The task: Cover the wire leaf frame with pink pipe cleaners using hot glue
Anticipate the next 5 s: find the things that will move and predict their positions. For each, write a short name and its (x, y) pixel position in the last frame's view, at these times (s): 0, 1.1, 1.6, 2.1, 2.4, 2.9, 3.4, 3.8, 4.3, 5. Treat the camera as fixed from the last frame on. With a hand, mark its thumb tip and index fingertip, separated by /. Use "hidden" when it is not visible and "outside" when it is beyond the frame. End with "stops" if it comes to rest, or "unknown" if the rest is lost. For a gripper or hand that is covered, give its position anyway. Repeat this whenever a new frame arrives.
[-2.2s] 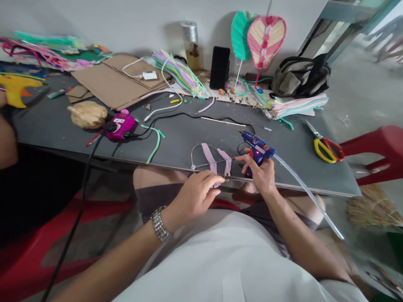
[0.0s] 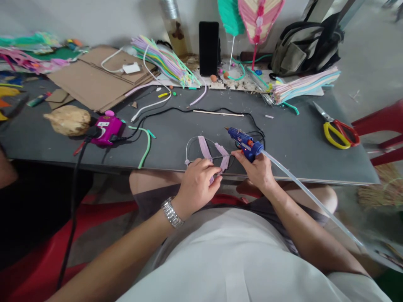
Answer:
blue hot glue gun: (246, 143) (246, 142) (247, 142) (246, 151) (240, 154) (239, 152) (241, 151) (240, 151) (241, 148) (242, 152)
left hand: (218, 175)/(220, 173) (215, 177)/(218, 179) (216, 174)/(218, 174) (219, 174)/(221, 173) (221, 176)/(223, 173) (219, 176)/(222, 174) (220, 176)/(221, 175) (223, 180)/(224, 177) (225, 202)/(224, 192) (225, 185)/(225, 169)
right hand: (236, 153)/(235, 153) (236, 152)/(235, 153) (236, 151)/(236, 153) (235, 161)/(237, 161) (232, 162)/(236, 163) (233, 160)/(233, 158) (232, 159)/(233, 158) (233, 159)/(234, 158) (232, 159)/(234, 158) (234, 161)/(232, 158)

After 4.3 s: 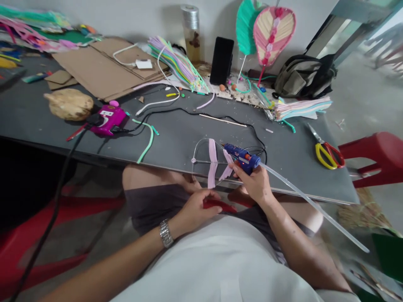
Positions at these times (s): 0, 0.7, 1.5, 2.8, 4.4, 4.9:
blue hot glue gun: (242, 157) (244, 160) (247, 162) (274, 173) (268, 154) (252, 125)
wire leaf frame with pink pipe cleaners: (213, 163) (213, 163) (210, 160) (228, 166) (200, 150) (226, 156)
left hand: (221, 207)/(221, 198) (225, 190)/(225, 175) (224, 175)/(224, 171) (248, 187)/(252, 179) (186, 150)/(185, 151) (225, 137)/(222, 138)
right hand: (233, 165)/(234, 165) (235, 168)/(232, 165) (235, 169)/(231, 166) (255, 174)/(252, 177) (243, 155)/(248, 153) (236, 133)/(242, 132)

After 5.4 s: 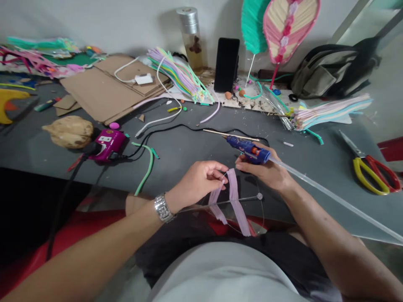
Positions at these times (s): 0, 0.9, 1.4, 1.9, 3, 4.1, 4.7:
blue hot glue gun: (249, 150) (268, 146) (268, 145) (300, 139) (262, 161) (233, 156) (245, 153)
wire leaf frame with pink pipe cleaners: (234, 200) (240, 186) (240, 186) (240, 182) (246, 183) stops
left hand: (227, 185)/(230, 174) (235, 169)/(234, 172) (236, 169)/(236, 172) (233, 166)/(231, 167) (240, 167)/(235, 168) (239, 169)/(233, 169) (236, 167)/(233, 168)
right hand: (237, 164)/(242, 159) (249, 158)/(255, 156) (248, 158)/(254, 156) (265, 147)/(270, 148) (243, 169)/(242, 164) (236, 164)/(242, 166) (242, 165)/(244, 167)

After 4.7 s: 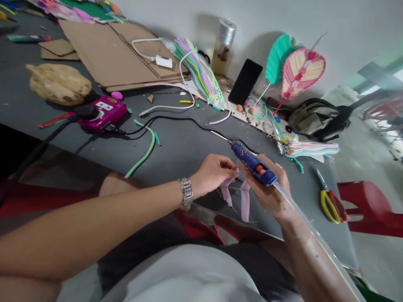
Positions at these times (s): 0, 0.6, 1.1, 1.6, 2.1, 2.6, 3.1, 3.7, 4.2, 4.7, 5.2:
blue hot glue gun: (254, 164) (270, 170) (264, 202) (257, 197) (256, 195) (256, 196) (256, 197) (254, 196) (253, 195) (252, 196) (263, 193)
right hand: (248, 174)/(250, 176) (254, 177)/(254, 177) (256, 204)/(257, 207) (254, 200)/(254, 202) (253, 199)/(253, 202) (252, 199)/(254, 203) (252, 199)/(255, 202) (252, 198)/(254, 202) (252, 198)/(253, 201) (253, 198)/(254, 202) (257, 195)/(259, 198)

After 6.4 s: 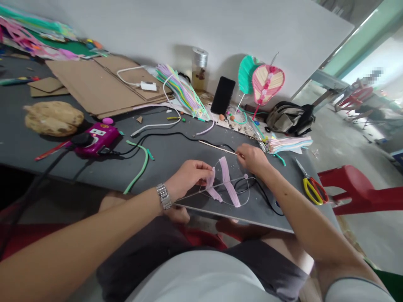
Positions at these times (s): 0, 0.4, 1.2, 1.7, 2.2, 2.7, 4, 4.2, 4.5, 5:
thin wooden stick: (220, 148) (231, 126) (227, 143) (226, 143) (226, 142) (230, 143) (241, 180) (241, 182) stops
left hand: (216, 175)/(213, 173) (215, 174)/(215, 175) (207, 177)/(207, 180) stops
right hand: (242, 157)/(240, 159) (238, 144)/(237, 143) (214, 154)/(220, 161) (214, 156)/(220, 162) (214, 157)/(218, 163) (215, 157)/(219, 163) (222, 175)/(221, 179) stops

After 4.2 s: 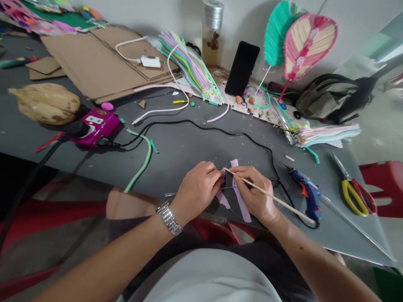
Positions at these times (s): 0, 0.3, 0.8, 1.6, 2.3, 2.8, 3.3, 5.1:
thin wooden stick: (268, 195) (265, 199) (265, 197) (267, 158) (263, 160) (261, 171) (268, 158) (247, 127)
left hand: (221, 177)/(222, 178) (221, 178)/(222, 178) (221, 178)/(222, 179) (221, 178)/(222, 178) (222, 177)/(221, 180) (222, 177)/(221, 180) (221, 178)/(222, 180) (213, 169)/(214, 170)
right hand: (237, 177)/(235, 181) (237, 178)/(232, 183) (236, 177)/(233, 182) (237, 162)/(237, 167) (233, 166)/(232, 171) (232, 167)/(231, 174) (235, 164)/(234, 169) (255, 135)/(254, 134)

